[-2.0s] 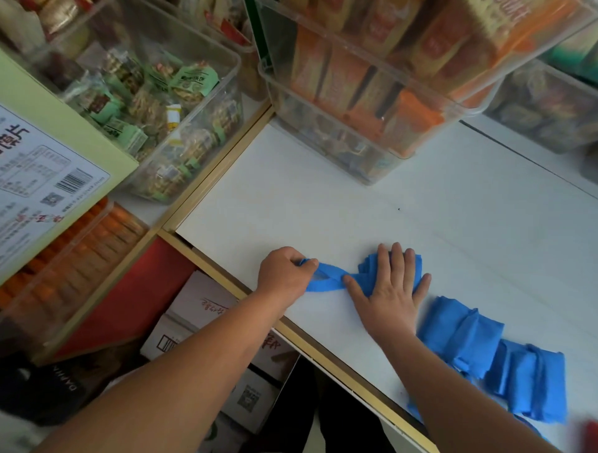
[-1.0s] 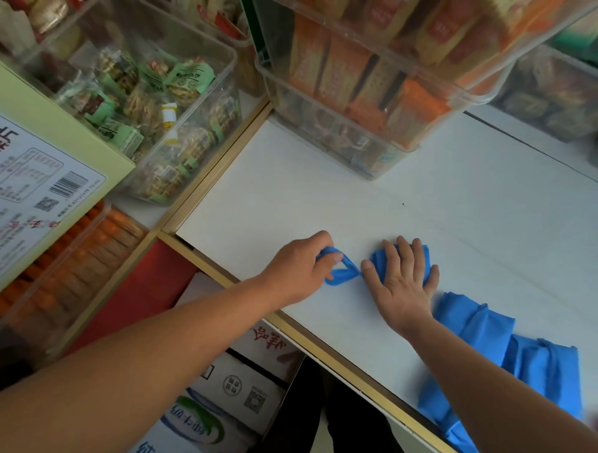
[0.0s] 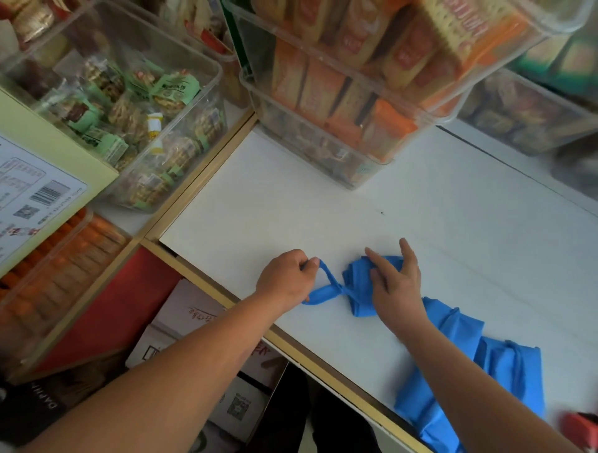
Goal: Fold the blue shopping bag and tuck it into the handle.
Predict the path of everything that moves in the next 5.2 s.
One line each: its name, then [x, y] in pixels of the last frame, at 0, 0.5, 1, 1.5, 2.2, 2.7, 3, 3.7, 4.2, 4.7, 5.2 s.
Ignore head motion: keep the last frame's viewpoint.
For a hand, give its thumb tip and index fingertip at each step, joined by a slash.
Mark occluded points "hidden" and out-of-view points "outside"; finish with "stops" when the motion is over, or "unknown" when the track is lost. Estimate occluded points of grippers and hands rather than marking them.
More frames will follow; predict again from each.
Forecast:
blue fabric shopping bag: [370, 285] [362, 281] [496, 393] outside outside outside outside outside outside outside [550, 394]
left hand: [315, 256]/[305, 275] [309, 258]/[297, 278] [491, 318]/[478, 340] outside outside outside outside outside [588, 350]/outside [594, 380]/outside [528, 361]/[515, 329]
right hand: [374, 270]/[372, 245] [361, 271]/[371, 267] [481, 421]/[527, 394] outside outside outside outside outside outside outside [570, 335]/[553, 344]

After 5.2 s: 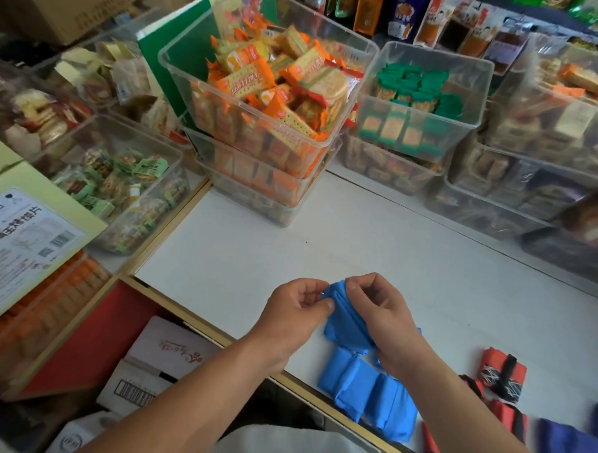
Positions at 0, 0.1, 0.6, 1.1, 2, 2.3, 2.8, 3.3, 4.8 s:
blue fabric shopping bag: [347, 316] [344, 317] [328, 295] [334, 305] [327, 306] [331, 300] [337, 295] [340, 311] [373, 299]
left hand: [335, 300]/[333, 287] [333, 299]/[328, 289] [308, 291]/[315, 283] [315, 290]/[320, 290] [313, 294]/[312, 293] [311, 294]/[313, 276] [314, 298]/[315, 293] [315, 299]/[315, 297] [355, 277]/[350, 292]
right hand: [349, 282]/[347, 289] [341, 284]/[342, 290] [316, 292]/[318, 280] [319, 302]/[322, 290] [312, 316]/[314, 297] [319, 309]/[319, 292] [320, 303]/[327, 288] [326, 324]/[329, 296] [359, 306]/[365, 284]

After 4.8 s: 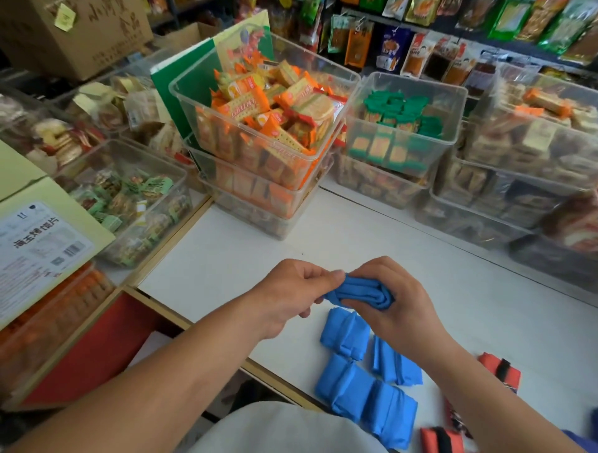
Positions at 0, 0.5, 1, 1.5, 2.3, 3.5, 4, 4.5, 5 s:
blue fabric shopping bag: [359, 291] [355, 296] [336, 294] [333, 285] [324, 308] [292, 352] [271, 345] stops
left hand: [342, 271]/[338, 286] [336, 275]/[328, 286] [312, 269]/[295, 288] [315, 285]/[311, 274] [311, 288]/[303, 267] [302, 377]/[306, 355] [324, 376]/[338, 326] [338, 375]/[346, 334] [441, 446]/[456, 406]
right hand: [347, 299]/[351, 277] [339, 299]/[340, 282] [333, 299]/[327, 282] [332, 277]/[337, 269] [332, 294]/[328, 294] [340, 359]/[373, 342] [361, 380]/[384, 362] [365, 387]/[381, 371] outside/[525, 438]

